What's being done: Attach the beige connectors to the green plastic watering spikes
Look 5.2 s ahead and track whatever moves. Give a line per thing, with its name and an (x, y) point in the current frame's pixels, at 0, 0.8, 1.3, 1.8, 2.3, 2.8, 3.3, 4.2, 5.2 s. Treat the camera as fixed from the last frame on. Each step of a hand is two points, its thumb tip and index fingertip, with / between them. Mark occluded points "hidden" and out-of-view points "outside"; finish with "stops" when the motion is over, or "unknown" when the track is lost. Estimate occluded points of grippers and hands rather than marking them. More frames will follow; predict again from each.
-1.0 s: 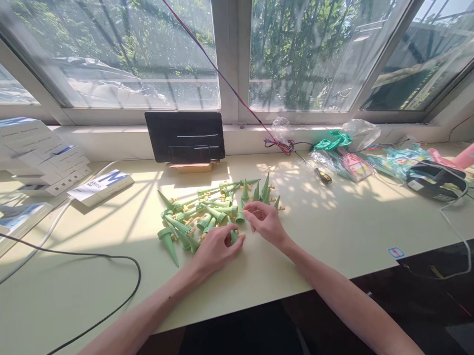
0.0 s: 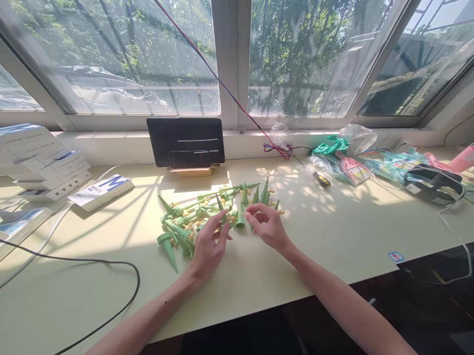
right hand: (247, 215)/(246, 216) (243, 222)/(242, 221) (241, 224)/(239, 223) (240, 224)/(240, 222) (241, 223)/(241, 224) (240, 227)/(240, 223) (240, 224)/(244, 230) stops

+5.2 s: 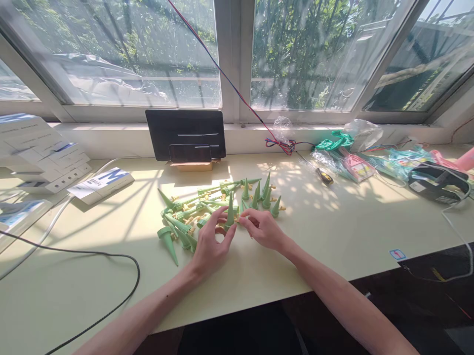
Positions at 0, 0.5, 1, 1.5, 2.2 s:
left hand: (235, 225)/(230, 208) (235, 226)/(230, 209) (235, 224)/(233, 212) (236, 227)/(234, 215) (239, 226)/(239, 220)

